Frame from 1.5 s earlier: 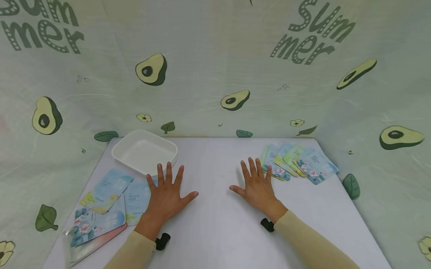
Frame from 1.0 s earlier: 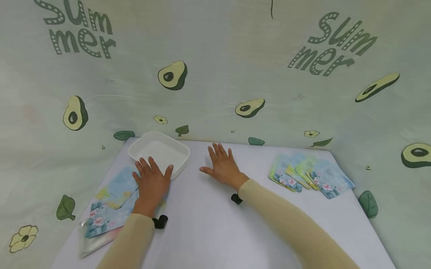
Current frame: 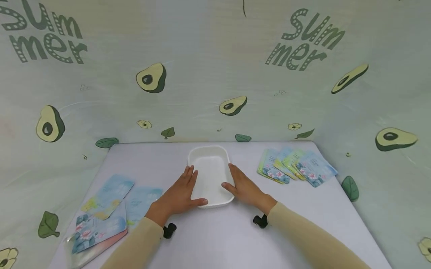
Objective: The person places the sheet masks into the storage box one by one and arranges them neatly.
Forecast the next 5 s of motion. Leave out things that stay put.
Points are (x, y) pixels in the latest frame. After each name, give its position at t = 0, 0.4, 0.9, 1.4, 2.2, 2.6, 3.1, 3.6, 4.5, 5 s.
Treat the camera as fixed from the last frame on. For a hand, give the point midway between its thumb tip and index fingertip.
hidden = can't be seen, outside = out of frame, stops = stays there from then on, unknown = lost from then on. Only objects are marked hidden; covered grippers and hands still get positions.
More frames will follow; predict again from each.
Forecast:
white plastic storage box: (211, 176) (214, 180) (215, 183) stops
blue sheet mask with pink flowers: (275, 167) (275, 167) (275, 167) (275, 167) (273, 164) (266, 166) (260, 171) stops
left hand: (202, 188) (201, 193) (204, 196) (203, 198) unknown
right hand: (227, 175) (232, 182) (232, 185) (252, 177) (260, 178) (257, 184) (255, 186) (264, 169) stops

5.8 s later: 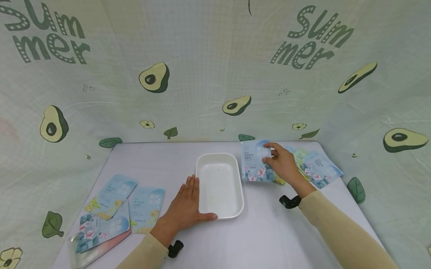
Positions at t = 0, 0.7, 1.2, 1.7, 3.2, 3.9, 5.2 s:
blue sheet mask with pink flowers: (258, 161) (223, 173) (215, 179) (214, 182) stops
green sheet mask with yellow flowers: (274, 166) (274, 166) (274, 166) (274, 166) (274, 166) (273, 167) (261, 180)
right hand: (266, 153) (229, 163) (219, 171) (219, 173) (244, 164) (267, 183) (265, 177)

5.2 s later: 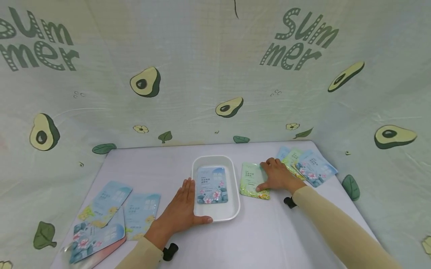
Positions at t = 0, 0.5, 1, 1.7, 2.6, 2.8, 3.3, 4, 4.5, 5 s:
green sheet mask with yellow flowers: (255, 181) (255, 180) (255, 179) (255, 174) (256, 159) (250, 159) (223, 170) (211, 180) stops
right hand: (260, 178) (260, 178) (259, 175) (263, 166) (268, 151) (262, 150) (232, 159) (218, 169) stops

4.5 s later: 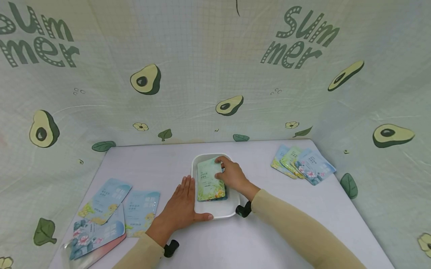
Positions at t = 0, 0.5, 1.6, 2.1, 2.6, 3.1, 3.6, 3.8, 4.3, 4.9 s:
blue sheet mask with pink flowers: (314, 167) (314, 167) (316, 167) (300, 164) (267, 166) (256, 170) (255, 171) (256, 171) (255, 171) (254, 167)
right hand: (216, 170) (216, 169) (300, 169) (293, 170) (260, 178) (259, 169) (259, 167) (259, 167) (258, 167) (259, 161)

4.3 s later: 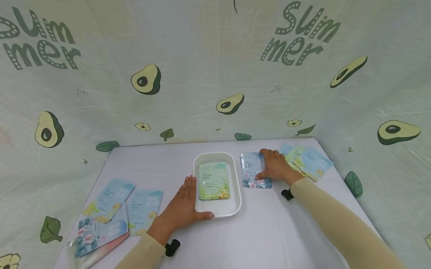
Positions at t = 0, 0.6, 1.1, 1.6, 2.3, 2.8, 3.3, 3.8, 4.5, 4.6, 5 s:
blue sheet mask with pink flowers: (256, 170) (256, 166) (252, 163) (252, 155) (221, 170) (212, 175) (212, 179) stops
right hand: (260, 165) (260, 160) (260, 154) (261, 146) (229, 161) (218, 167) (217, 170) (218, 170) (224, 163) (227, 161) (251, 161)

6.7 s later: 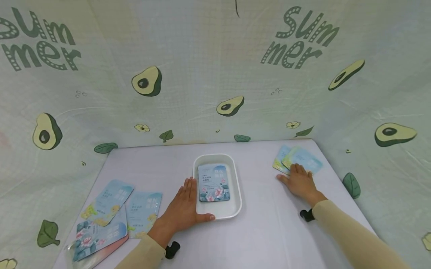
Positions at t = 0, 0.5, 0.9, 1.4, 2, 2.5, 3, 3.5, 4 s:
blue sheet mask with yellow flowers: (304, 164) (280, 165) (259, 171) (258, 172) (257, 172) (256, 170) (253, 169) (253, 166) (254, 156)
right hand: (288, 172) (270, 181) (255, 191) (263, 167) (262, 167) (262, 163) (257, 162) (259, 158) (266, 147)

